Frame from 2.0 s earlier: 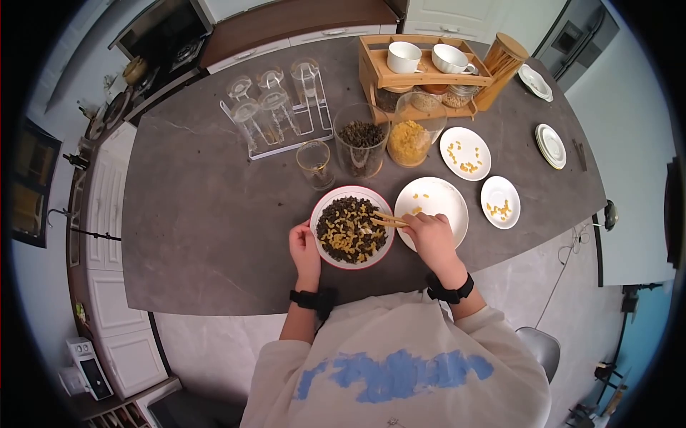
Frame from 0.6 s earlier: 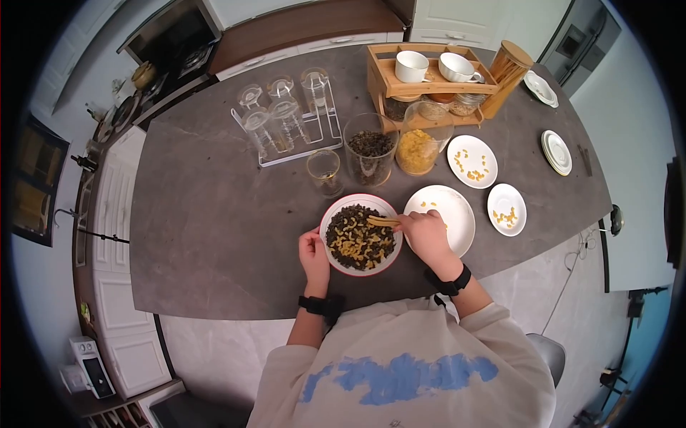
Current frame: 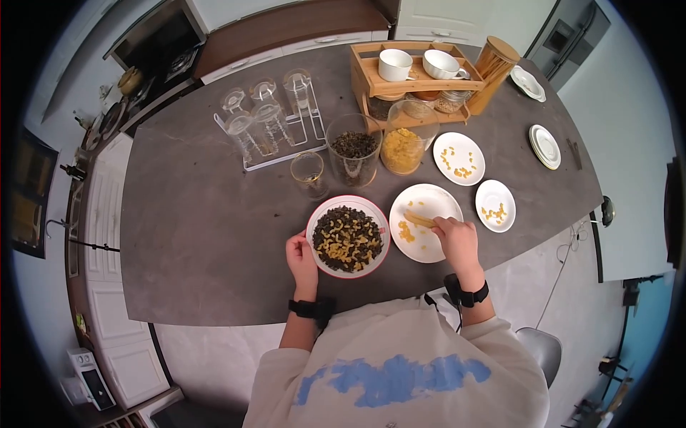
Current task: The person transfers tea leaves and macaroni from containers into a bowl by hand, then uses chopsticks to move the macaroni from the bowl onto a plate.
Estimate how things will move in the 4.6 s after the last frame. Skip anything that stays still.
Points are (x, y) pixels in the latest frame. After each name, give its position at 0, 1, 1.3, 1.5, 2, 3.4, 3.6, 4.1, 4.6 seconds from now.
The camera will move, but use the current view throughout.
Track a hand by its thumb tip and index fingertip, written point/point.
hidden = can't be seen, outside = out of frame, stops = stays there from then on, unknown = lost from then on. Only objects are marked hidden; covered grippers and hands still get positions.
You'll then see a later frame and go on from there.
wooden tongs: (423, 221) (365, 244) (363, 244) (370, 242) (423, 227) (385, 231) stops
right hand: (435, 229)/(437, 224) (381, 249)/(378, 240) (382, 247)/(379, 241) (389, 246)/(386, 240) (435, 235)/(436, 227) (403, 239)/(400, 231) stops

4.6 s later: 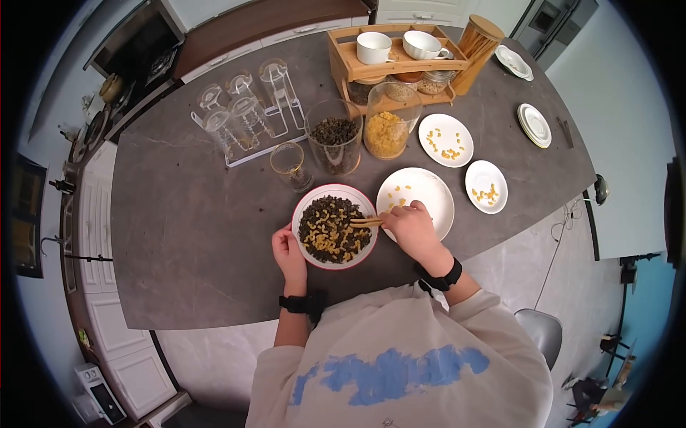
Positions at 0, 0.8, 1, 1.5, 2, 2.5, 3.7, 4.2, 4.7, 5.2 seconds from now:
wooden tongs: (371, 221) (403, 208) (390, 216) (370, 235) (360, 247) (374, 232) (361, 246) (370, 237) (409, 213) (361, 240)
right hand: (389, 225)/(386, 220) (417, 217)/(418, 209) (406, 225)/(404, 216) (388, 238)/(385, 229) (377, 248)/(375, 241) (394, 234)/(393, 229) (378, 247)/(376, 240) (388, 239)/(386, 232) (425, 220)/(424, 212) (384, 243)/(379, 233)

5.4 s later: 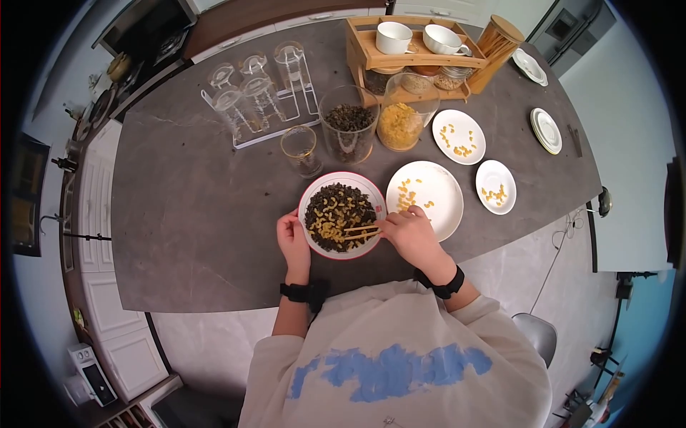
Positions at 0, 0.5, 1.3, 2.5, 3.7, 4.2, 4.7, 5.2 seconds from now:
wooden tongs: (366, 231) (375, 212) (372, 218) (374, 220) (369, 218) (371, 218) (408, 204) (410, 205)
right hand: (386, 234)/(381, 224) (393, 218)/(389, 210) (391, 221)/(388, 214) (392, 225)/(391, 217) (387, 224)/(385, 215) (389, 221)/(387, 216) (425, 211)/(425, 206) (426, 214)/(426, 204)

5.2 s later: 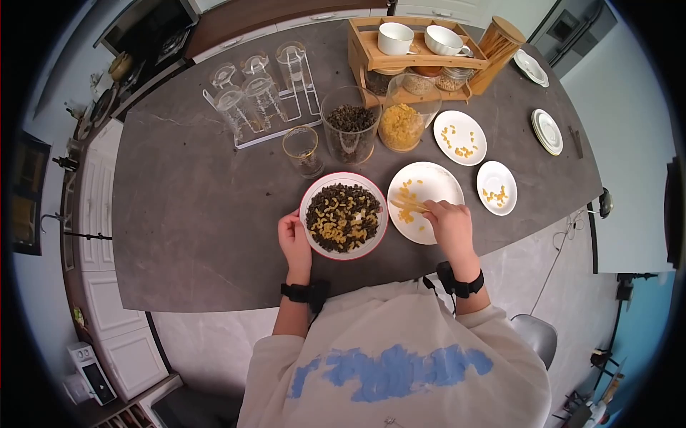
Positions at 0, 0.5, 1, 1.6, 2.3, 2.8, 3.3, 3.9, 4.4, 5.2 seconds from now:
wooden tongs: (412, 205) (366, 206) (360, 206) (421, 188) (372, 202) (346, 221) (344, 219) (347, 220) (384, 208) (395, 205)
right hand: (427, 215)/(427, 204) (382, 214)/(382, 204) (378, 210)/(377, 205) (435, 197)/(435, 190) (390, 211)/(391, 201) (365, 227)/(364, 218) (368, 223)/(363, 214) (368, 223)/(366, 221) (402, 216)/(401, 207) (412, 216)/(411, 204)

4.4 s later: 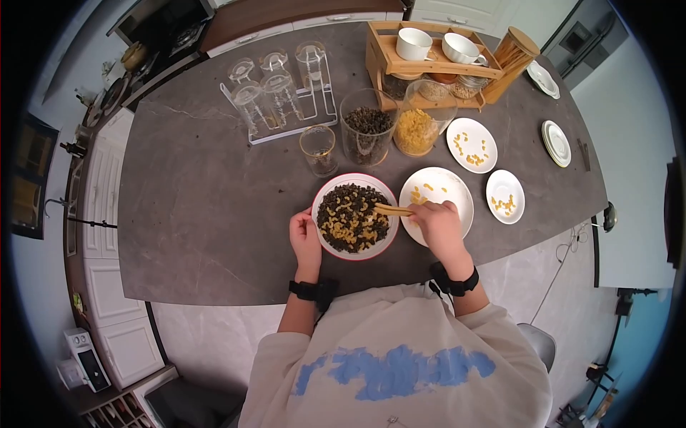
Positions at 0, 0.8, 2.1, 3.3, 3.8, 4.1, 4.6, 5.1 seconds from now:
wooden tongs: (397, 211) (408, 209) (412, 205) (359, 232) (361, 234) (361, 234) (369, 230) (364, 234)
right hand: (413, 219)/(413, 210) (424, 220)/(423, 208) (433, 209)/(429, 205) (383, 234)/(376, 223) (384, 236)/(378, 227) stops

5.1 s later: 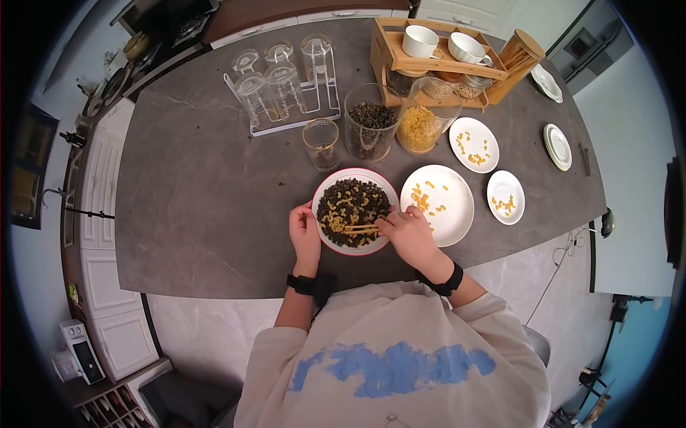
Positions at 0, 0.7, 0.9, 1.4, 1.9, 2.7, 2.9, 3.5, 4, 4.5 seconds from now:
wooden tongs: (364, 229) (416, 209) (433, 211) (390, 221) (367, 225) (363, 229) (362, 229) (375, 226) (433, 213) (388, 224)
right hand: (387, 232)/(381, 224) (434, 219)/(433, 212) (449, 221)/(449, 213) (409, 230)/(408, 219) (384, 233)/(383, 221) (383, 236)/(380, 225) (382, 235)/(380, 226) (395, 233)/(393, 224) (445, 224)/(447, 215) (407, 230)/(405, 219)

